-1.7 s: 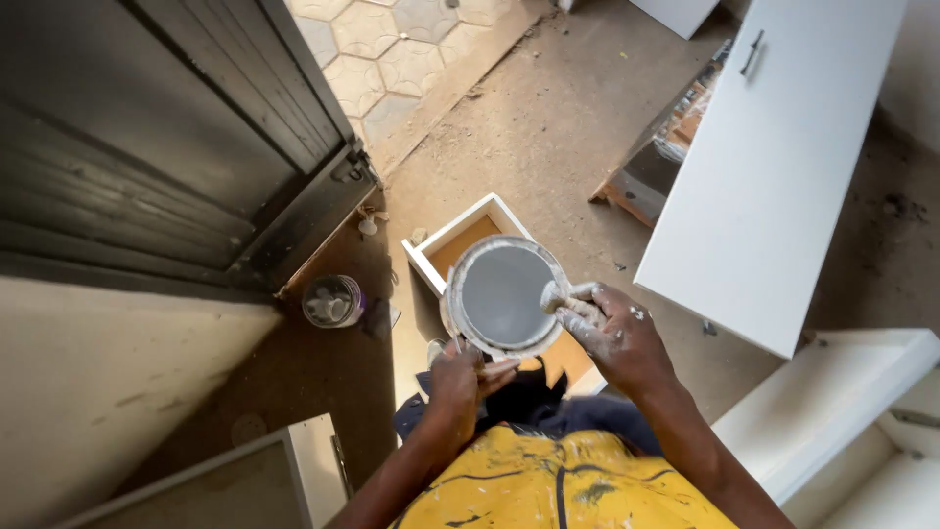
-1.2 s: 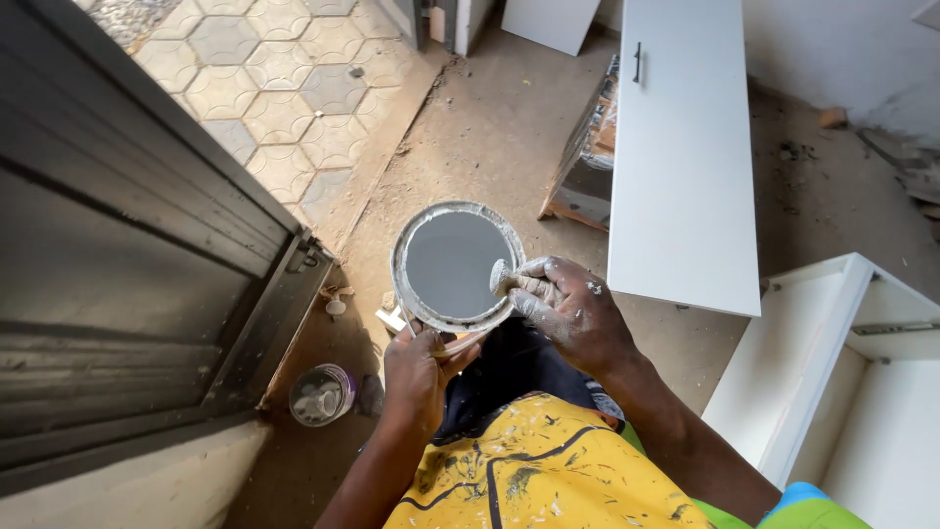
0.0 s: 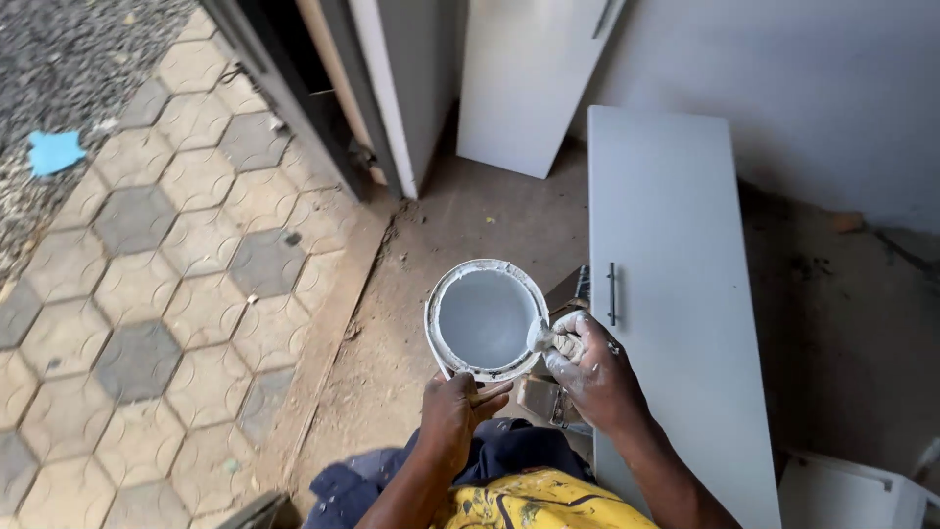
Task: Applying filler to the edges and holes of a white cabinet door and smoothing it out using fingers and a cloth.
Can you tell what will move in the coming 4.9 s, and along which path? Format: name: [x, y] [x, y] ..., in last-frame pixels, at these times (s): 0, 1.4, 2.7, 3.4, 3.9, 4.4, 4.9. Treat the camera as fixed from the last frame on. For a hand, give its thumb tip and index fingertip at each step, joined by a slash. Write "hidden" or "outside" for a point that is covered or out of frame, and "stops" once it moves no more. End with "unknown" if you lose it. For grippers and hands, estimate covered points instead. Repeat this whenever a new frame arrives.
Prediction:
purple paint bucket with grey filler: [486, 320] [548, 381] [619, 353] [590, 350] [554, 374] [563, 360] [610, 333]
wadded paint-stained cloth: [554, 341] [493, 390] [596, 360] [564, 350] [527, 372] [539, 357] [581, 329]
long white cabinet door with black handle: [676, 331] [676, 331] [661, 339] [647, 322] [642, 324] stops
left hand: [473, 384]/[480, 365] [512, 362]/[498, 376] [619, 317]/[617, 314] [596, 314]/[593, 310] [595, 303]/[591, 296] [594, 310]/[595, 296] [599, 312]/[583, 276]
right hand: [553, 355]/[553, 342] [485, 395]/[504, 391] [615, 375]/[601, 359] [583, 364]/[570, 350] [543, 386]/[536, 376] [555, 368]/[547, 358] [599, 342]/[589, 333]

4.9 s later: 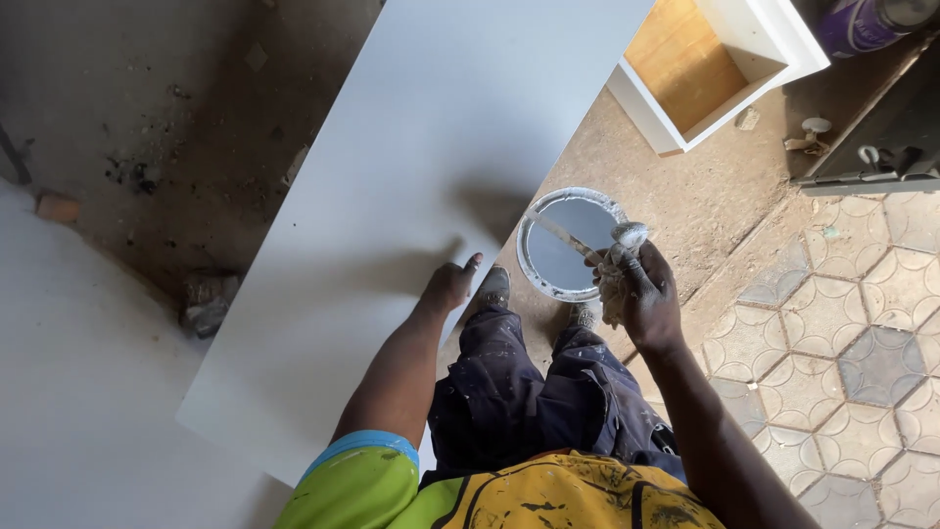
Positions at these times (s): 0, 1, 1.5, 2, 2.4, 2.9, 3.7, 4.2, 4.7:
purple paint bucket with grey filler: [571, 244] [574, 230] [618, 225] [677, 220] [699, 182] [670, 161] [654, 186] stops
wadded paint-stained cloth: [618, 267] [615, 255] [659, 254] [722, 246] [720, 206] [679, 182] [650, 185] stops
long white cabinet door with black handle: [411, 206] [377, 205] [385, 202] [415, 186] [335, 171] [335, 171] hidden hidden hidden
left hand: [480, 250]/[470, 298] [452, 251]/[438, 294] [473, 229]/[447, 234] [533, 205]/[503, 189] [658, 177]/[623, 176] [632, 195]/[622, 204] [641, 193]/[639, 201] stops
right hand: [609, 242]/[597, 254] [619, 230]/[602, 240] [663, 229]/[644, 238] [733, 221]/[708, 232] [729, 183]/[705, 191] [683, 176]/[668, 180] [650, 178]/[645, 188] [645, 189]/[655, 187] [647, 185]/[645, 186]

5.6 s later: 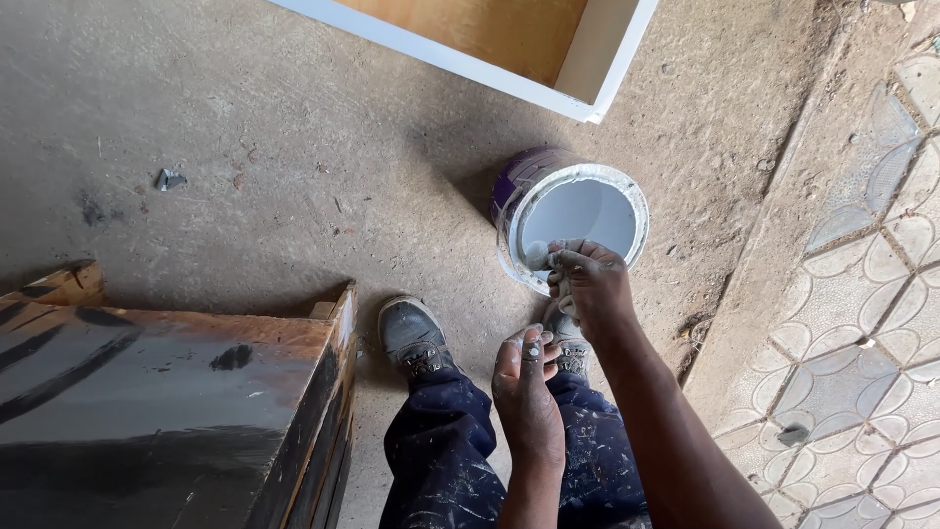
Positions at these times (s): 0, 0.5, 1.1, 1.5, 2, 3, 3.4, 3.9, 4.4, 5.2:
wadded paint-stained cloth: [549, 263] [557, 267] [561, 258] [563, 264] [551, 281] [560, 256] [590, 284] [662, 512] hidden hidden
left hand: [527, 338]/[545, 329] [527, 338]/[545, 330] [526, 338]/[546, 332] [524, 340]/[543, 331] [513, 343]/[534, 338] [510, 341]/[532, 333] [518, 362]/[542, 357] outside unknown
right hand: [555, 256]/[549, 259] [553, 242]/[553, 257] [559, 250]/[556, 248] [558, 246]/[560, 258] [554, 285]/[557, 287] [563, 238]/[549, 245] [593, 251]/[567, 254] [669, 502]/[668, 457] unknown

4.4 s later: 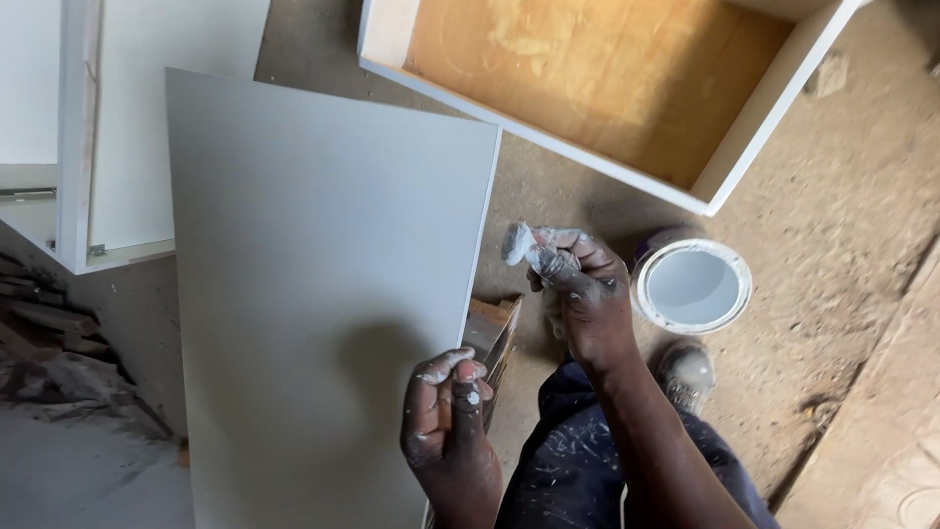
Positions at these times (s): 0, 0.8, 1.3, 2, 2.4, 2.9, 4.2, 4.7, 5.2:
purple paint bucket with grey filler: [690, 282] [690, 282] [690, 282] [690, 282] [690, 282] [690, 282] [690, 282] [687, 286] [646, 386]
wadded paint-stained cloth: [532, 254] [494, 318] [558, 37] [468, 408] [507, 236] [504, 215] [666, 348] [627, 355] [671, 421]
left hand: [463, 372]/[465, 364] [417, 281]/[334, 266] [431, 291]/[334, 273] [429, 299]/[334, 281] [433, 306]/[336, 286] [408, 345]/[310, 326] [628, 475]/[612, 440] [602, 480]/[592, 457] outside/[593, 518]
right hand: [538, 254]/[542, 259] [496, 321]/[474, 320] [563, 33]/[559, 47] [470, 411]/[476, 418] [513, 232]/[509, 241] [515, 208]/[507, 219] [664, 355]/[671, 352] [637, 350]/[636, 353] [670, 429]/[685, 430]

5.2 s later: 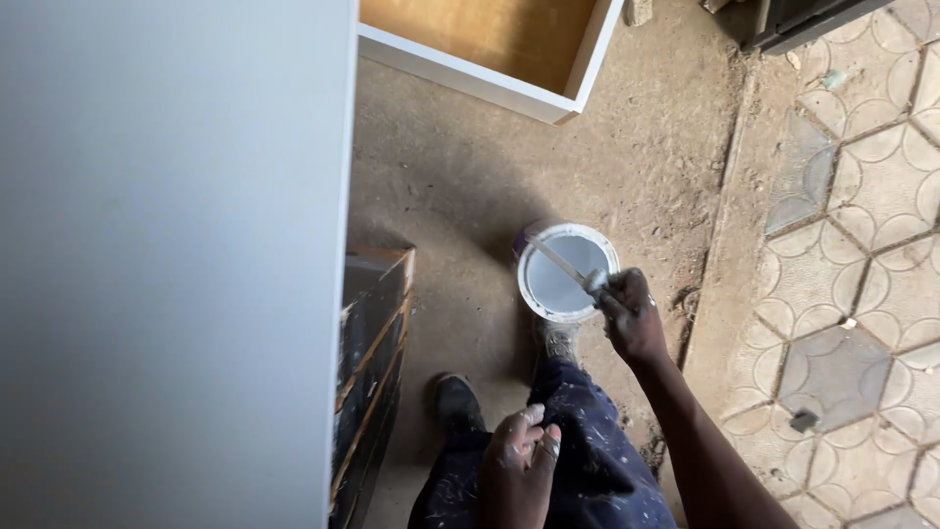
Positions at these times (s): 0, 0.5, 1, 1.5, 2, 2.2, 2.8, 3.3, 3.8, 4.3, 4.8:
purple paint bucket with grey filler: [566, 272] [582, 339] stops
wadded paint-stained cloth: [598, 285] [607, 372] [580, 347] [583, 322] [579, 340] [586, 356] [582, 322] [584, 349] [578, 355] [583, 323] [579, 343]
left hand: [554, 429]/[543, 410] [553, 453]/[555, 447] [559, 424]/[564, 422] stops
right hand: [599, 292]/[612, 291] [606, 373]/[617, 379] [578, 343]/[574, 348] [582, 323]/[583, 320] [587, 332]/[577, 338] [591, 353]/[584, 356] [578, 324]/[577, 325] [592, 339]/[578, 342] [579, 338]/[575, 347] [580, 324]/[581, 323] [592, 334]/[576, 336]

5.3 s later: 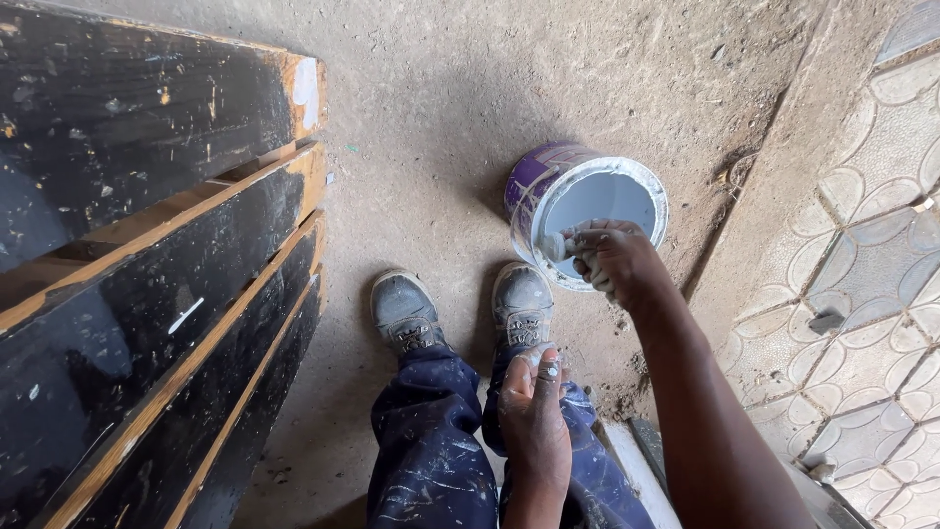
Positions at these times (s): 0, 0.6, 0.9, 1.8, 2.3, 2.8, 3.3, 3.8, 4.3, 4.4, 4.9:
wadded paint-stained cloth: [570, 254] [581, 266] [484, 411] hidden hidden hidden hidden outside hidden outside outside
left hand: [547, 356]/[558, 360] [507, 363]/[526, 363] outside unknown
right hand: [572, 242]/[570, 247] [579, 233]/[564, 259] [494, 399]/[448, 348] unknown

